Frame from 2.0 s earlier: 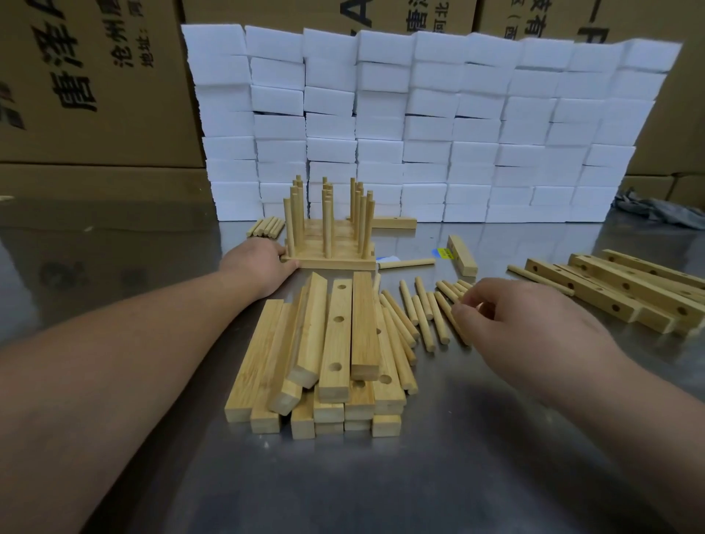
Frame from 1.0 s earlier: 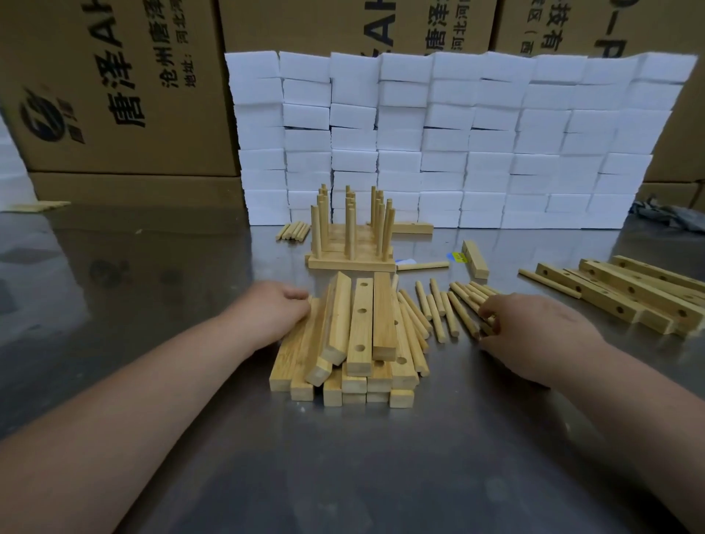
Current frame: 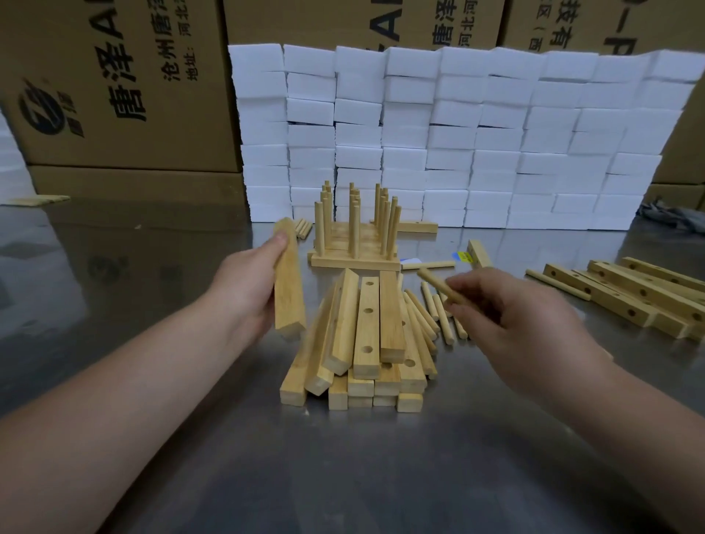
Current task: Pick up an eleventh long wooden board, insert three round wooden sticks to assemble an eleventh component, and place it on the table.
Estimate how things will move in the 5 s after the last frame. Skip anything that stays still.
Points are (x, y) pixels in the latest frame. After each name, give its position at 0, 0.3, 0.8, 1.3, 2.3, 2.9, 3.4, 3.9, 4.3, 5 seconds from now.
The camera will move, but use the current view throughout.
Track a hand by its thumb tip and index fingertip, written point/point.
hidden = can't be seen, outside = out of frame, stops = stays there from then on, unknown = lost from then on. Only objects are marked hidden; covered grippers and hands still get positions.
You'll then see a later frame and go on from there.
long wooden board with holes: (289, 277) (320, 290) (345, 306) (346, 303) (351, 312) (357, 308) (367, 293) (388, 216) (353, 225) (354, 229)
round wooden stick: (457, 295) (445, 293) (449, 292) (458, 287) (457, 290) (457, 290) (466, 272) (494, 206) (427, 183) (430, 181)
round wooden stick: hidden hidden hidden hidden hidden hidden hidden hidden (473, 318) (434, 265)
left hand: (286, 233)/(302, 249) (350, 224)/(368, 245) (374, 260)/(404, 250) (380, 268)/(404, 244) (387, 270)/(413, 236) (396, 269)/(422, 231) (413, 258)/(431, 209) (356, 238)/(363, 277) (322, 243)/(341, 253) (330, 253)/(349, 265)
right hand: (442, 305)/(424, 294) (438, 306)/(411, 265) (451, 301)/(437, 251) (459, 298)/(436, 285) (444, 302)/(431, 284) (448, 296)/(434, 289) (465, 268)/(443, 281) (538, 235)/(519, 239) (470, 322)/(459, 315) (456, 281)/(443, 289)

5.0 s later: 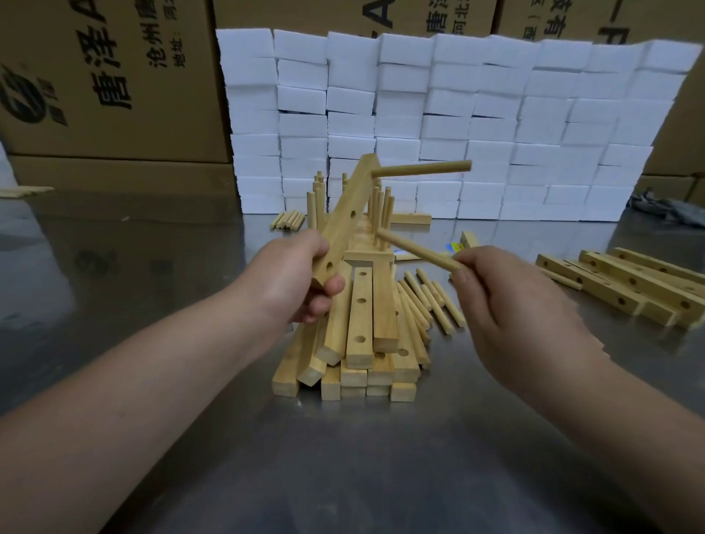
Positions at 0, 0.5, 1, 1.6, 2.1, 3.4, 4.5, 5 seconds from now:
long wooden board with holes: (346, 218) (354, 221) (372, 216) (379, 215) (385, 218) (368, 219) (369, 226) (388, 224)
round wooden stick: (423, 168) (421, 171) (456, 182) (467, 181) (474, 189) (452, 204) (456, 210) (483, 215)
round wooden stick: (427, 253) (395, 283) (402, 283) (408, 282) (416, 295) (388, 308) (389, 309) (403, 323)
round wooden stick: hidden hidden hidden hidden hidden (460, 307) (424, 254) (436, 261)
left hand: (322, 242)/(342, 255) (339, 232)/(352, 266) (345, 230)/(356, 261) (356, 230)/(373, 259) (364, 233)/(379, 266) (326, 242)/(358, 262) (329, 240)/(370, 216) (367, 233)/(387, 210)
right hand: (450, 269)/(436, 277) (425, 300)/(396, 278) (439, 290)/(405, 272) (417, 297)/(401, 275) (421, 292)/(399, 315) (472, 301)/(471, 317) (469, 265)/(437, 255) (449, 279)/(424, 277)

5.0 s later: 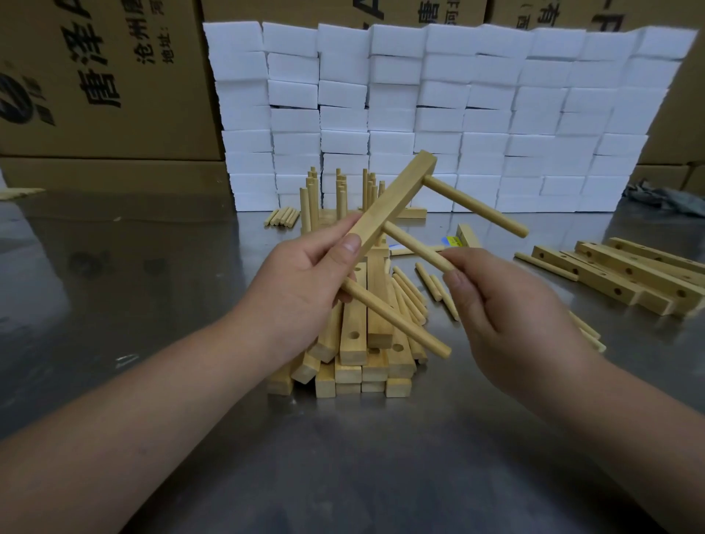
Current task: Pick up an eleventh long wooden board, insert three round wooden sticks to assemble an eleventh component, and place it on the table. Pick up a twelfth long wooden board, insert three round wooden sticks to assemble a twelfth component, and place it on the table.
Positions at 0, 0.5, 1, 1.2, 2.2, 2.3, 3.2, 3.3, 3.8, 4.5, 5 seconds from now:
long wooden board with holes: (379, 218) (394, 220) (388, 232) (360, 213) (403, 253) (403, 257) (296, 273) (300, 270) (338, 259) (345, 257) (345, 257)
round wooden stick: (476, 206) (496, 215) (482, 221) (464, 201) (487, 189) (476, 189) (351, 225) (340, 228) (374, 224) (386, 222) (386, 222)
round wooden stick: (397, 318) (404, 332) (422, 330) (383, 297) (338, 183) (334, 194) (254, 240) (257, 238) (295, 226) (306, 219) (306, 219)
round wooden stick: (430, 254) (438, 261) (441, 263) (425, 242) (407, 187) (399, 193) (297, 234) (300, 233) (334, 224) (345, 221) (345, 221)
left hand: (358, 228)/(378, 203) (365, 239)/(392, 211) (388, 256)/(409, 220) (330, 216)/(360, 219) (331, 239)/(336, 209) (332, 250)/(332, 217) (257, 271)/(243, 266) (260, 269)/(247, 262) (295, 253)/(289, 261) (290, 240)/(291, 248) (306, 282)/(309, 300)
right hand: (442, 272)/(418, 271) (456, 265)/(430, 292) (457, 253)/(423, 281) (495, 226)/(428, 253) (465, 253)/(447, 246) (466, 253)/(455, 231) (449, 267)/(435, 261) (445, 269)/(431, 264) (438, 275)/(422, 275) (478, 265)/(458, 263) (502, 301)/(477, 293)

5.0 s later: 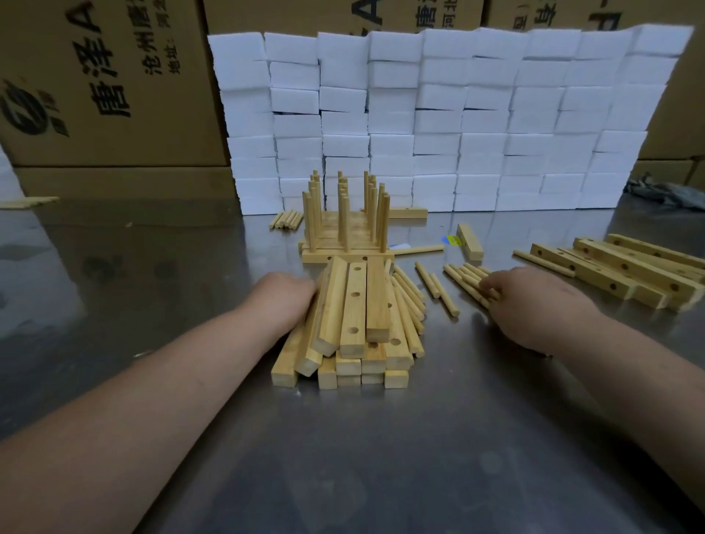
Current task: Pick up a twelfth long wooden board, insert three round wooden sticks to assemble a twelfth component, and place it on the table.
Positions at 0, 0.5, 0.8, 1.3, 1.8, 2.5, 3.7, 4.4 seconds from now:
long wooden board with holes: (293, 340) (291, 343) (283, 313) (276, 276) (324, 284) (315, 294) (325, 305) (327, 306)
round wooden stick: hidden (492, 285) (450, 248) (410, 262) (407, 260) (415, 250) (419, 263) (421, 268)
left hand: (309, 282)/(312, 299) (314, 280)/(319, 267) (281, 260)/(258, 234) (264, 207)/(271, 213) (338, 225)/(365, 240) (328, 224)/(367, 231) (352, 242)/(380, 199) (361, 245)/(391, 203)
right hand: (497, 297)/(474, 290) (497, 293)/(480, 282) (458, 253)/(438, 236) (432, 269)/(397, 245) (421, 269)/(392, 250) (435, 258)/(408, 233) (421, 271)/(409, 249) (416, 275)/(404, 256)

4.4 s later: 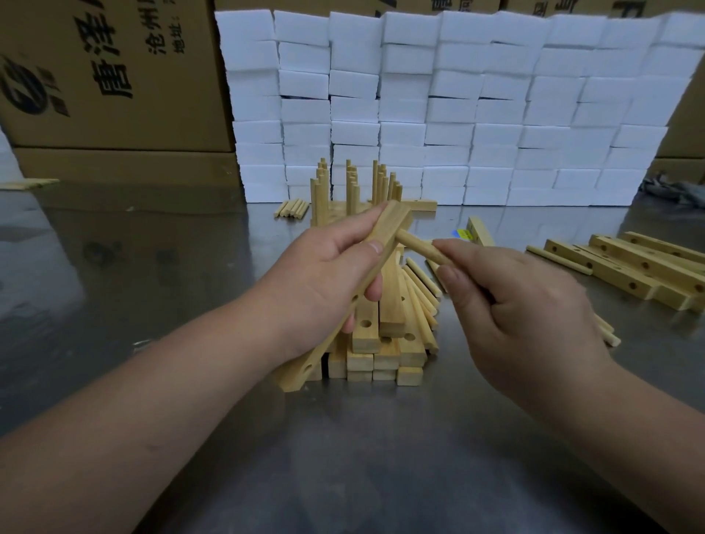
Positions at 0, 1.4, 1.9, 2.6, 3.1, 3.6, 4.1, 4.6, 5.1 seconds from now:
long wooden board with holes: (347, 296) (355, 213) (348, 207) (360, 212) (364, 218) (369, 211) (373, 212) (341, 196) (343, 208)
round wooden stick: (443, 259) (431, 173) (423, 165) (446, 170) (453, 183) (466, 181) (475, 192) (425, 148) (422, 170)
round wooden stick: hidden hidden hidden (419, 233) (422, 242) (425, 242) (426, 250) (409, 212) (405, 226)
left hand: (378, 232)/(412, 188) (321, 219)/(347, 265) (317, 219)/(343, 257) (336, 221)/(353, 188) (354, 234)/(362, 190) (367, 241)/(374, 185) (380, 248)/(391, 186) (344, 226)/(360, 199) (344, 234)/(351, 219)
right hand: (438, 266)/(423, 246) (450, 290)/(449, 281) (513, 270)/(508, 270) (459, 251)/(430, 237) (457, 260)/(435, 238) (453, 263)/(437, 253) (477, 271)/(435, 296) (511, 222)/(477, 222) (503, 299)/(502, 304)

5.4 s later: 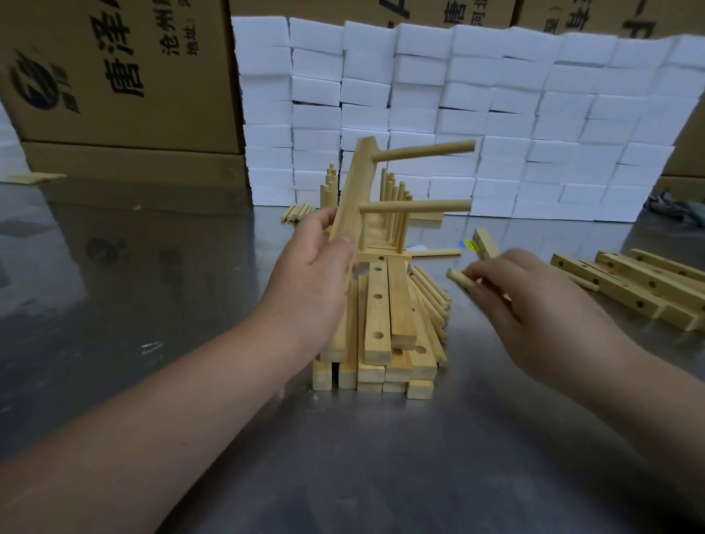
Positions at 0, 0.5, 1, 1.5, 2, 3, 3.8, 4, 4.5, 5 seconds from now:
long wooden board with holes: (351, 205) (385, 210) (392, 212) (402, 209) (413, 211) (317, 176) (285, 266) (284, 264) (304, 261) (326, 263)
round wooden stick: (424, 151) (461, 157) (470, 166) (493, 172) (511, 178) (396, 117) (332, 229) (330, 228) (354, 231) (363, 224)
round wooden stick: (415, 206) (455, 213) (461, 221) (470, 232) (482, 241) (380, 173) (298, 227) (293, 225) (317, 233) (324, 227)
round wooden stick: (483, 295) (435, 295) (435, 293) (439, 299) (444, 308) (368, 232) (256, 223) (248, 220) (272, 235) (283, 228)
left hand: (343, 225)/(369, 213) (379, 249)/(422, 214) (380, 248)/(402, 222) (384, 245)/(409, 204) (393, 250)/(423, 204) (302, 198)/(308, 187) (227, 248)/(256, 266) (229, 249)/(253, 263) (261, 260)/(258, 270) (278, 261)/(272, 250)
right hand: (463, 277)/(452, 278) (427, 313)/(412, 242) (437, 303)/(407, 273) (433, 302)/(414, 280) (425, 305)/(398, 286) (456, 294)/(440, 284) (451, 300)/(425, 321) (450, 301)/(428, 322) (453, 285)/(436, 304) (444, 291)/(433, 312)

